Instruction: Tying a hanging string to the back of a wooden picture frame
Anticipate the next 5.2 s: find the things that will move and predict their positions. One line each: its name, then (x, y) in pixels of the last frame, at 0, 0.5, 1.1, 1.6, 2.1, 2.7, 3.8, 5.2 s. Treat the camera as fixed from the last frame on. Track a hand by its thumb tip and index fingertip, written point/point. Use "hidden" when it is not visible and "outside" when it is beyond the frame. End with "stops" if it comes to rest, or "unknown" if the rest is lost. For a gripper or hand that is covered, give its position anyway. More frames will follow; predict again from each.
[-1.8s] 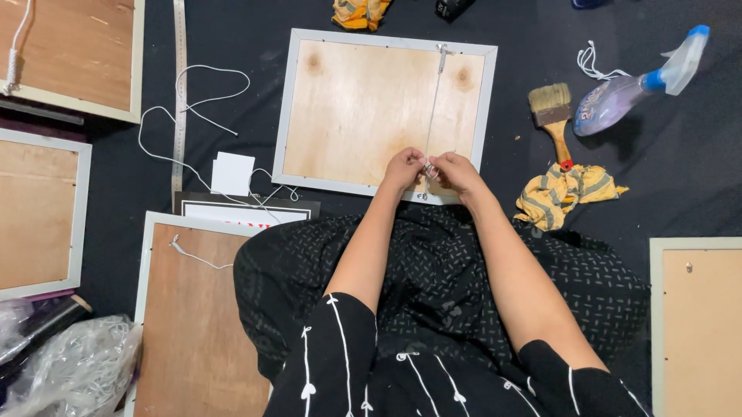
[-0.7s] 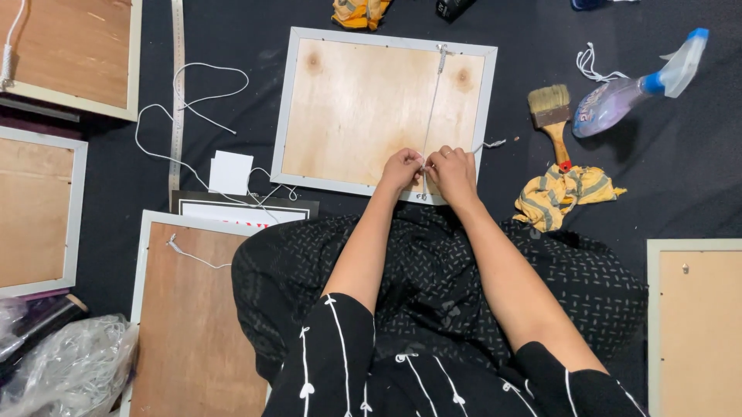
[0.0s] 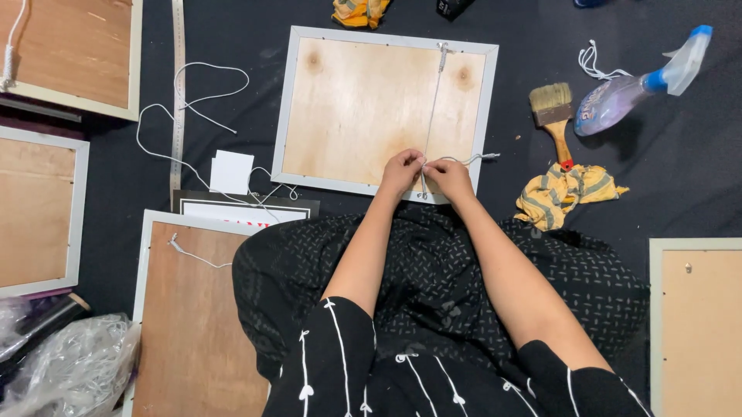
right hand: (422, 167)/(423, 165) (419, 174)/(420, 174) (428, 179)/(431, 179) (434, 164)/(435, 171) (469, 154)/(483, 154) (429, 169)/(432, 167) (423, 171)/(424, 170) (423, 166)/(426, 163)

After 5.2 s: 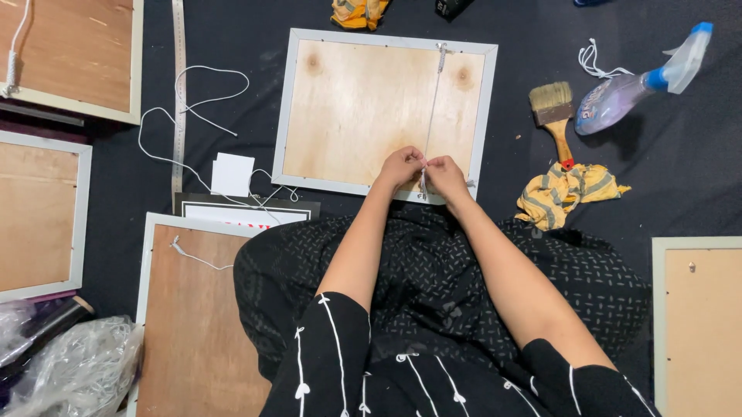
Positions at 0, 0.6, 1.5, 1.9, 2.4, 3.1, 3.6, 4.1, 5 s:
right hand: (424, 168)/(427, 165) (426, 179)/(431, 182) (473, 149)/(483, 144) (428, 171)/(429, 167) (428, 171)/(434, 169) (424, 172)/(426, 173) (422, 173)/(423, 172) (422, 181)/(429, 184) (464, 151)/(475, 154)

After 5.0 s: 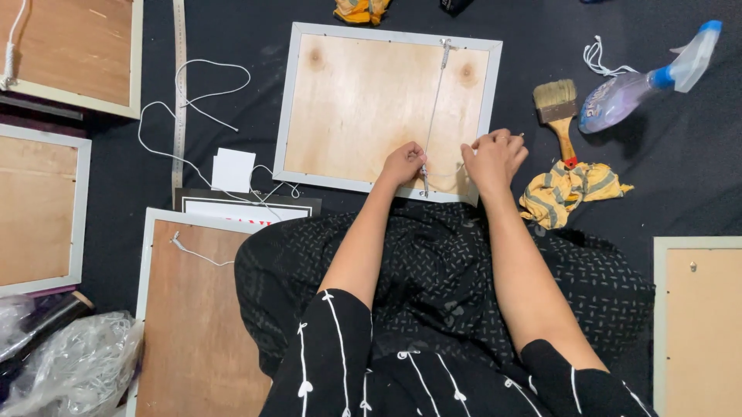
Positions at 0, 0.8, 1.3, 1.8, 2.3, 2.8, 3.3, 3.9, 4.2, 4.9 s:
right hand: (465, 149)/(477, 152) (429, 175)/(431, 174) (431, 173)/(431, 170) (426, 172)/(427, 174) (412, 187)/(424, 183) (425, 177)/(431, 181) (436, 152)/(440, 161) (423, 181)/(430, 180) (424, 175)/(428, 177) (426, 175)/(427, 176)

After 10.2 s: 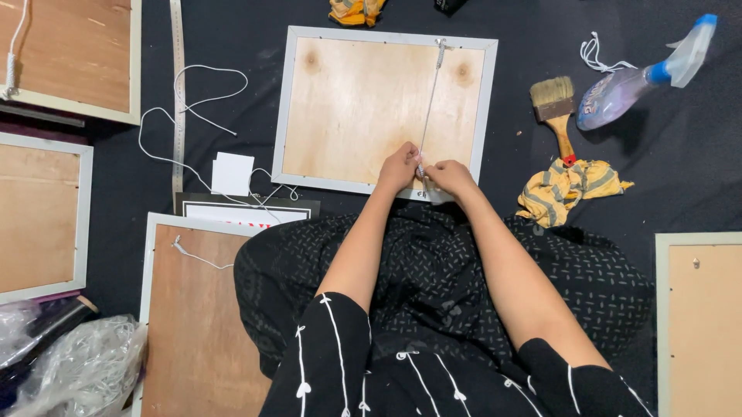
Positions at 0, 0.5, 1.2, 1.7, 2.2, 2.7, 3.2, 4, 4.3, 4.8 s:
right hand: (426, 173)/(430, 182) (421, 180)/(430, 175) (428, 176)/(428, 174) (423, 179)/(426, 181) (413, 192)/(425, 185) (427, 181)/(430, 183) (441, 169)/(448, 174) (428, 178)/(429, 178) stops

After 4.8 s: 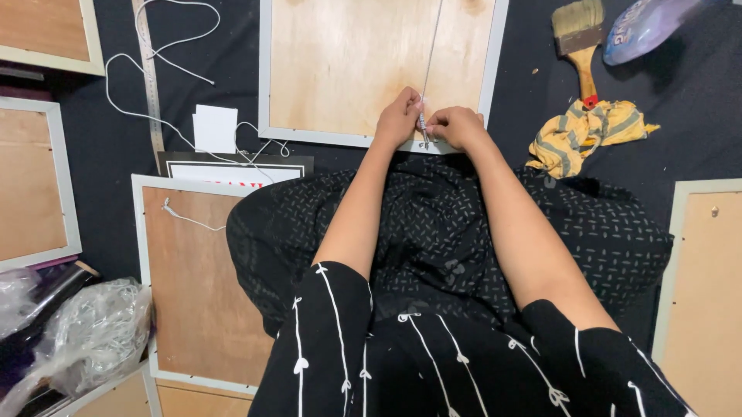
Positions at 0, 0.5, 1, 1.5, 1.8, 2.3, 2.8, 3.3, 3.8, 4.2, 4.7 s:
right hand: (428, 130)/(426, 129) (429, 131)/(431, 129) (428, 131)/(426, 132) (419, 144)/(430, 139) (427, 134)/(433, 136) (437, 127)/(438, 132) (430, 134)/(432, 128) (430, 133)/(432, 132) (428, 131)/(427, 135) (421, 144)/(432, 141) (429, 134)/(434, 135)

